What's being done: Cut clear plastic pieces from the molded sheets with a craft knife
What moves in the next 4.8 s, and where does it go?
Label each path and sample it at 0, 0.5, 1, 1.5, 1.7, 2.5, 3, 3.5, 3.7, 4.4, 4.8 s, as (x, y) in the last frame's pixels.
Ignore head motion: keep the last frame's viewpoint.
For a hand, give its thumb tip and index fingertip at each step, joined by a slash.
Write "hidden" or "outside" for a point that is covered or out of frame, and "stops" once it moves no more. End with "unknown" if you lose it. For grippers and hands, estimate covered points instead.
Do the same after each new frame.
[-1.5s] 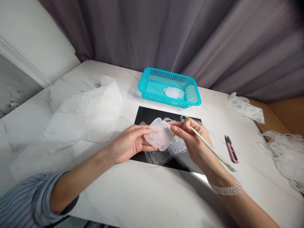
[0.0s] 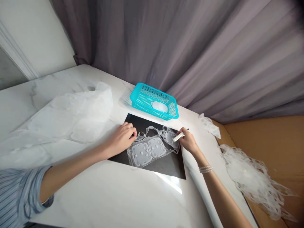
white-handled craft knife: (179, 136) (191, 151) (171, 158) (169, 167) (168, 167) (168, 158) (239, 167) (185, 139) (180, 137) (182, 138) (184, 102)
clear plastic piece: (157, 147) (157, 147) (157, 147) (157, 147) (157, 147) (156, 141) (203, 153) (160, 142) (155, 141) (155, 142) (160, 103)
cut-out clear plastic sheet frame: (153, 141) (149, 136) (146, 135) (146, 135) (146, 135) (149, 135) (149, 136) (144, 151) stops
left hand: (135, 134)/(134, 138) (146, 158)/(153, 153) (144, 162)/(153, 155) (142, 160)/(147, 152) (142, 160)/(147, 152) (142, 162)/(148, 152) (142, 160)/(150, 152) (148, 141)/(152, 140) (144, 138)/(146, 138) (143, 138)/(145, 139) (136, 135)/(139, 125)
right hand: (179, 137)/(179, 135) (176, 141)/(167, 138) (153, 151)/(147, 150) (153, 155)/(148, 156) (153, 153)/(147, 151) (160, 148)/(155, 143) (226, 156)/(224, 154) (177, 133)/(173, 131) (172, 132)/(167, 130) (173, 134)/(168, 131) (169, 98)/(166, 96)

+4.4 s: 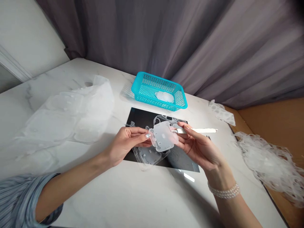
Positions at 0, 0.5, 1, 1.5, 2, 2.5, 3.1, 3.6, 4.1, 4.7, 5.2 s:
white-handled craft knife: (196, 130) (194, 87) (208, 123) (213, 116) (184, 153) (161, 160) (158, 186) (151, 183) (145, 178) (231, 145) (228, 137)
clear plastic piece: (163, 136) (166, 92) (164, 96) hidden hidden hidden hidden hidden hidden hidden hidden
clear plastic piece: (150, 155) (150, 155) (150, 155) (150, 155) (150, 155) (150, 155) (150, 155) (150, 155) (150, 155) (193, 133) (179, 132)
cut-out clear plastic sheet frame: (153, 149) (153, 149) (157, 132) (157, 131) (154, 128) (147, 128) (144, 130) (144, 127) (148, 125) (151, 131) (137, 146)
left hand: (150, 134)/(153, 134) (142, 131)/(144, 119) (137, 130)/(139, 122) (133, 120)/(136, 124) (138, 125)/(139, 124) (130, 157)/(135, 148) (126, 155)/(135, 152) (128, 157)/(135, 149) (130, 159)/(134, 150) (131, 162)/(139, 148) (150, 135)/(153, 135)
right hand: (184, 126)/(178, 123) (176, 84)/(172, 83) (190, 121)/(185, 119) (199, 111)/(192, 111) (158, 144)/(153, 140) (142, 149)/(142, 154) (143, 158)/(138, 161) (142, 158)/(137, 159) (139, 153)/(135, 147) (208, 132)/(202, 131) (207, 127)/(201, 122)

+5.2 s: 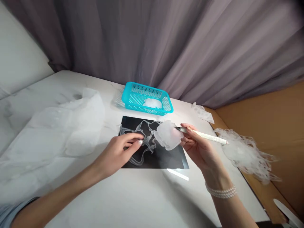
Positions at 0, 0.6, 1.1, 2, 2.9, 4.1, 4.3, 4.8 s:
white-handled craft knife: (202, 135) (178, 124) (179, 124) (177, 124) (189, 125) (183, 99) (194, 115) (185, 149)
clear plastic piece: (168, 135) (148, 132) (149, 132) (147, 133) (139, 130) (147, 102) (147, 102) hidden
left hand: (142, 141)/(145, 141) (140, 133)/(147, 136) (139, 133)/(146, 135) (135, 130)/(143, 131) (122, 120)/(140, 122) (132, 132)/(137, 129) (141, 145)/(147, 141) (160, 140)/(161, 134)
right hand: (187, 129)/(183, 125) (166, 121)/(162, 117) (167, 122)/(162, 117) (167, 120)/(161, 117) (174, 120)/(164, 116) (168, 94)/(166, 93) (180, 108)/(174, 107) (173, 139)/(166, 135)

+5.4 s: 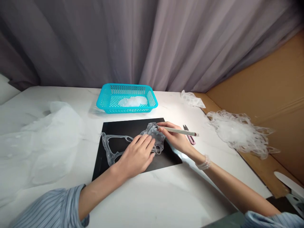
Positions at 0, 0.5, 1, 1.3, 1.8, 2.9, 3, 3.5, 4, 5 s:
white-handled craft knife: (178, 131) (173, 142) (179, 153) (171, 154) (169, 157) (202, 117) (191, 128) (181, 139) (180, 155) (195, 171)
clear plastic piece: (155, 133) (154, 132) (154, 132) (154, 132) (154, 132) (159, 118) (145, 129) (140, 138) (143, 141) (144, 135)
cut-out clear plastic sheet frame: (131, 142) (125, 143) (126, 142) (124, 142) (126, 141) (127, 152) stops
left hand: (155, 153)/(157, 141) (154, 155)/(154, 143) (153, 154)/(154, 143) (152, 153)/(154, 143) (153, 153)/(153, 143) (143, 123)/(149, 123) (138, 118)/(151, 127) (145, 137)/(147, 131) (154, 143)/(153, 134) (149, 132)/(151, 129)
right hand: (160, 128)/(156, 126) (158, 141)/(157, 143) (159, 144)/(158, 146) (157, 143)/(155, 146) (156, 147)/(149, 142) (176, 116)/(171, 115) (167, 125)/(160, 124) (152, 137)/(169, 134) (154, 140)/(167, 140) (159, 138)/(181, 152)

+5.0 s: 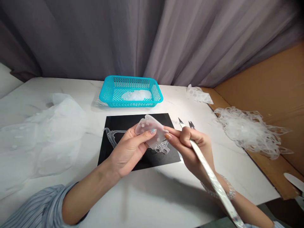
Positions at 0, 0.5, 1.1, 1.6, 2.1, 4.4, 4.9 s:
white-handled craft knife: (209, 172) (195, 163) (207, 161) (205, 156) (207, 155) (230, 117) (169, 145)
clear plastic piece: (151, 130) (147, 125) (151, 125) (152, 129) (155, 129) hidden hidden
full molded clear plastic sheet: (55, 130) (55, 130) (55, 130) (55, 130) (55, 130) (55, 130) outside
left hand: (157, 128)/(158, 124) (147, 123)/(154, 117) (152, 133)/(159, 118) (154, 136)/(161, 125) (145, 121)/(157, 121) (8, 146)/(4, 138) outside
right hand: (167, 135)/(192, 151) (166, 139)/(181, 153) (162, 137)/(184, 142) (168, 132)/(187, 140) (170, 130)/(189, 139) (225, 114)/(227, 115) (154, 130)/(169, 136)

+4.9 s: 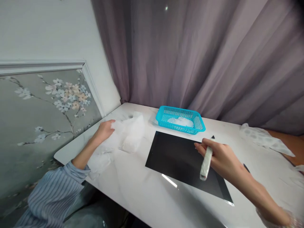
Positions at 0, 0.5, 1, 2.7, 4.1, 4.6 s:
white-handled craft knife: (207, 161) (185, 134) (258, 148) (232, 107) (226, 154) (213, 153)
full molded clear plastic sheet: (123, 132) (141, 124) (193, 139) (178, 130) (175, 178) (174, 182)
left hand: (118, 127)/(117, 121) (139, 113)/(138, 100) (216, 102)/(200, 95) unknown
right hand: (195, 146)/(208, 154) (159, 121)/(174, 124) (209, 130)/(236, 126) (205, 103)/(235, 101) (206, 142)/(201, 141) (196, 148)/(196, 153)

